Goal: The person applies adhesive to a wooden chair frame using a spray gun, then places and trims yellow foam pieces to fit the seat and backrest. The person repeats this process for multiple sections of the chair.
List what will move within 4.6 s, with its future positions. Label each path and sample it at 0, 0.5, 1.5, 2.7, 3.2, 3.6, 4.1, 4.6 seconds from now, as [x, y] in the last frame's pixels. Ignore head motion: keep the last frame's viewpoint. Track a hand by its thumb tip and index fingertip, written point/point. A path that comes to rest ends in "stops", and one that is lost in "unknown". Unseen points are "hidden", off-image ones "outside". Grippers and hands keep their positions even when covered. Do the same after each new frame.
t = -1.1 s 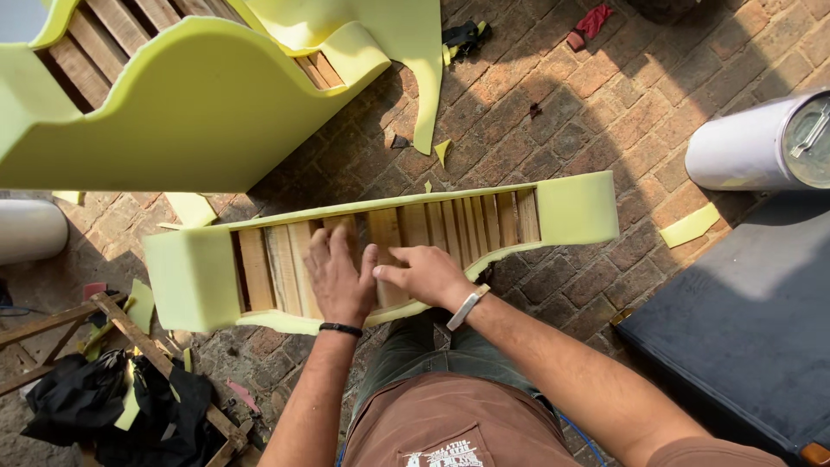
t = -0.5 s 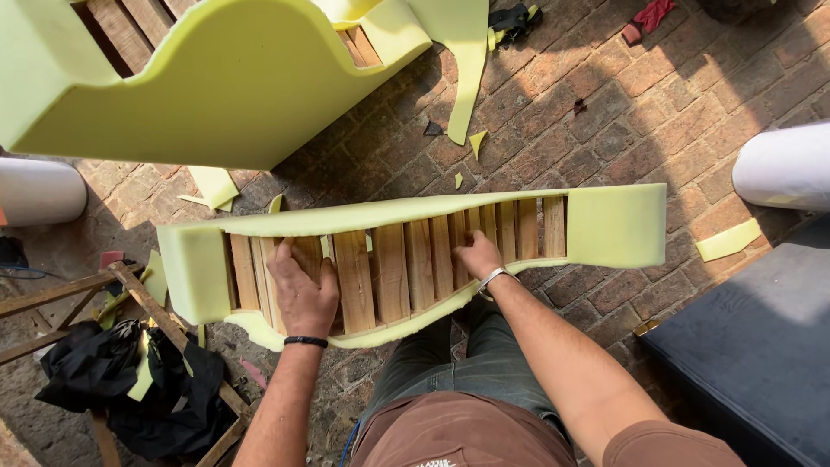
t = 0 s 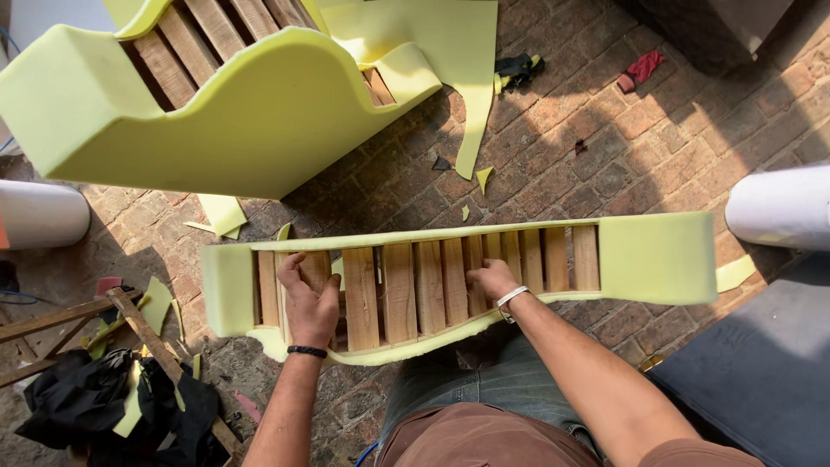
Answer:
slatted wooden chair frame with yellow foam: [447, 279] [521, 242] [542, 219] [542, 219] [542, 219] hidden hidden hidden
left hand: [334, 278]/[299, 256] [363, 257]/[353, 243] [341, 349]/[339, 337] outside outside outside outside outside
right hand: [467, 275]/[469, 270] [497, 249]/[517, 233] [487, 324]/[487, 312] unknown

